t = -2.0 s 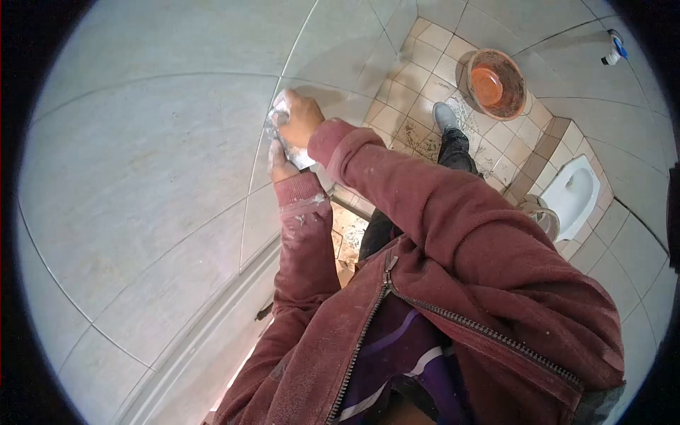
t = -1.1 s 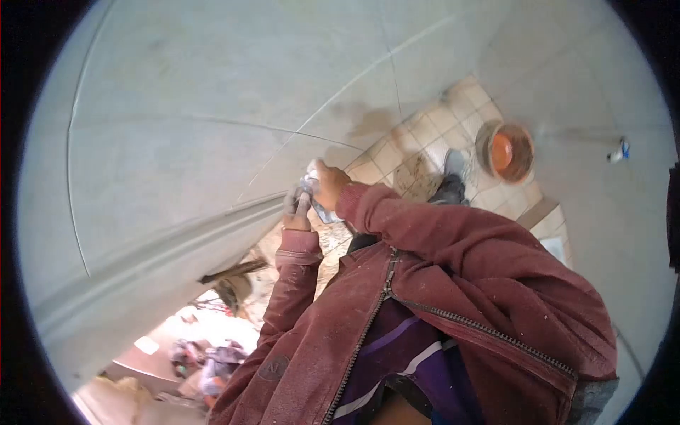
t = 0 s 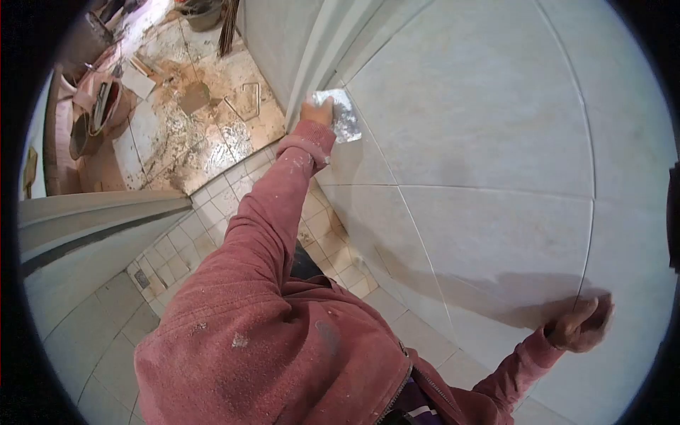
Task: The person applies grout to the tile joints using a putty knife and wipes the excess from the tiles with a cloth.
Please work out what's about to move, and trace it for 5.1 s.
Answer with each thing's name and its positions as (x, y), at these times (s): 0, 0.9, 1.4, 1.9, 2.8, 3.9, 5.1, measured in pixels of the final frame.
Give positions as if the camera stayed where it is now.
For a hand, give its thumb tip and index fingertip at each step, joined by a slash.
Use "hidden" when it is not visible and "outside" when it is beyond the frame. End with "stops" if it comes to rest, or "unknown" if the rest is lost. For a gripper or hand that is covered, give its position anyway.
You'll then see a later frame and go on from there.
flat metal putty knife: (339, 116) (341, 103) (340, 109) (353, 122) (354, 122) (357, 133) (365, 145)
left hand: (330, 97)/(321, 95) (340, 86)/(336, 83) (338, 94)/(334, 91) (346, 102)/(341, 101) (351, 107)/(345, 103) (362, 113)/(359, 109) (367, 126)/(362, 122)
right hand: (601, 290)/(615, 291) (601, 263)/(618, 269) (600, 258)/(618, 265) (597, 258)/(619, 266) (599, 265)/(613, 270) (364, 144)/(359, 141) (371, 157)/(368, 151)

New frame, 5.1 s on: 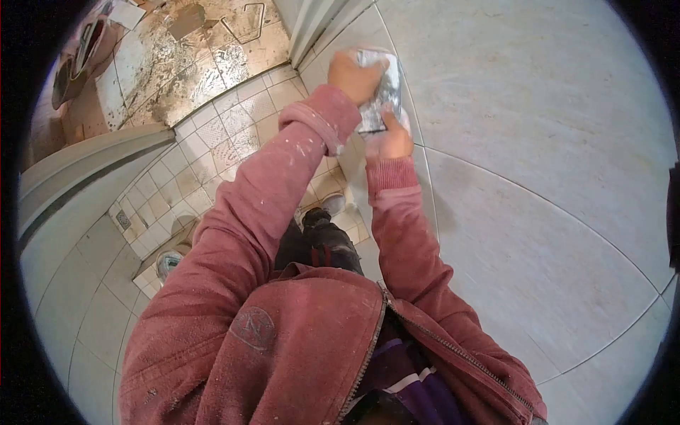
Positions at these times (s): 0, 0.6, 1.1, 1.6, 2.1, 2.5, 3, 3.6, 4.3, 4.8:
flat metal putty knife: (378, 91) (393, 120) (390, 122) (377, 156) (350, 17) (355, 33) (356, 22) (352, 24) (355, 23) (361, 26)
left hand: (386, 66)/(381, 59) (397, 95)/(391, 88) (399, 97)/(393, 93) (384, 133)/(381, 124) outside (357, 8)/(350, 10) outside/(348, 4) outside/(345, 4) outside/(346, 2) (358, 0)/(346, 8)
right hand: (385, 109)/(381, 100) (388, 141)/(383, 132) (399, 140)/(393, 133) (384, 170)/(382, 156) (360, 26)/(356, 22) (363, 45)/(363, 39) (364, 32)/(360, 27) stops

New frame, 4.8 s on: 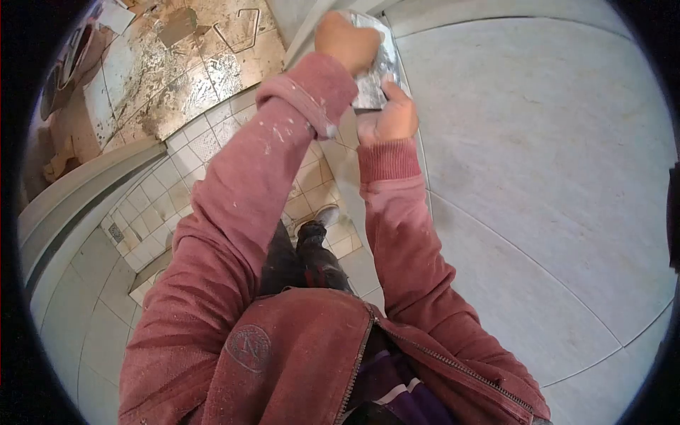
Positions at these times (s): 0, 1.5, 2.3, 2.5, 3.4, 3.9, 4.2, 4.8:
flat metal putty knife: (376, 66) (376, 66) (376, 68) (364, 80) (374, 54) (358, 61) (359, 48) (365, 61)
left hand: (375, 35)/(360, 42) (370, 36)/(361, 38) (371, 45)/(359, 35) (373, 51)/(361, 42) (371, 26)/(361, 35) (362, 30)/(353, 37) (364, 21)/(346, 22) (371, 33)/(361, 25)
right hand: (381, 77)/(373, 68) (389, 73)/(386, 64) (379, 83)/(375, 74) (372, 94)/(370, 80) (387, 63)/(385, 54) (394, 133)/(399, 126) (415, 172)/(426, 154) (380, 194)/(393, 170)

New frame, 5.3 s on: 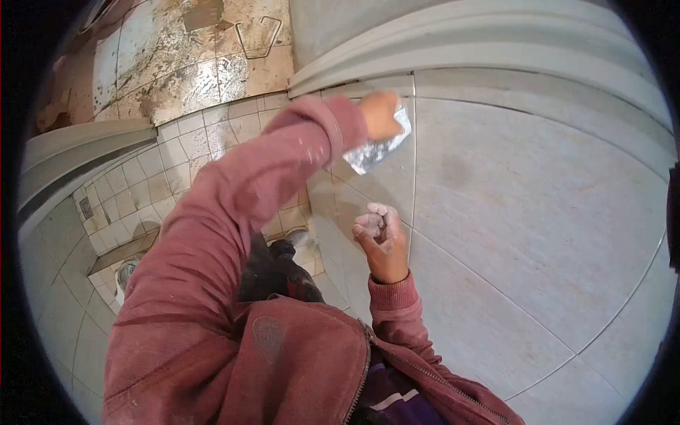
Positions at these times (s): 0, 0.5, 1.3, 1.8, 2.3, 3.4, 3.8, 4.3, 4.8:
flat metal putty knife: (380, 143) (380, 167) (369, 290) (368, 322) (363, 360) (432, 352) (309, 303) (338, 340) (378, 356)
left hand: (396, 106)/(388, 97) (393, 152)/(388, 142) (397, 119)/(376, 113) (465, 215)/(442, 171) (558, 314)/(574, 270) (542, 335)/(581, 364) (527, 349)/(573, 370) (458, 340)/(481, 366) (523, 412)/outside
right hand: (359, 230)/(372, 211) (353, 235)/(371, 216) (367, 299)/(379, 281) (366, 330)/(374, 316) (360, 363)/(369, 354) (428, 352)/(438, 354) (302, 306)/(314, 305) (339, 343)/(348, 345) (379, 360)/(377, 361)

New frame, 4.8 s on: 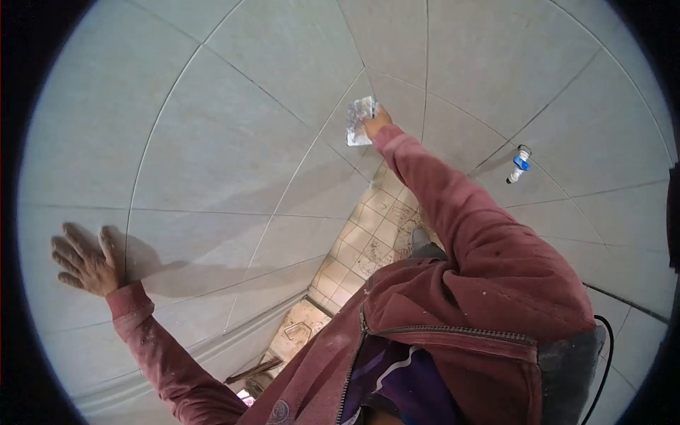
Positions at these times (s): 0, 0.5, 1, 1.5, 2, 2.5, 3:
flat metal putty knife: (361, 121) (343, 142) (355, 118) (327, 219) (350, 226) (381, 237) (390, 262)
right hand: (363, 119)/(373, 105) (346, 139)/(352, 127) (351, 121)/(359, 115) (328, 219)/(324, 209) (353, 228)/(349, 213) (383, 236)/(385, 231) (387, 260)/(389, 256)

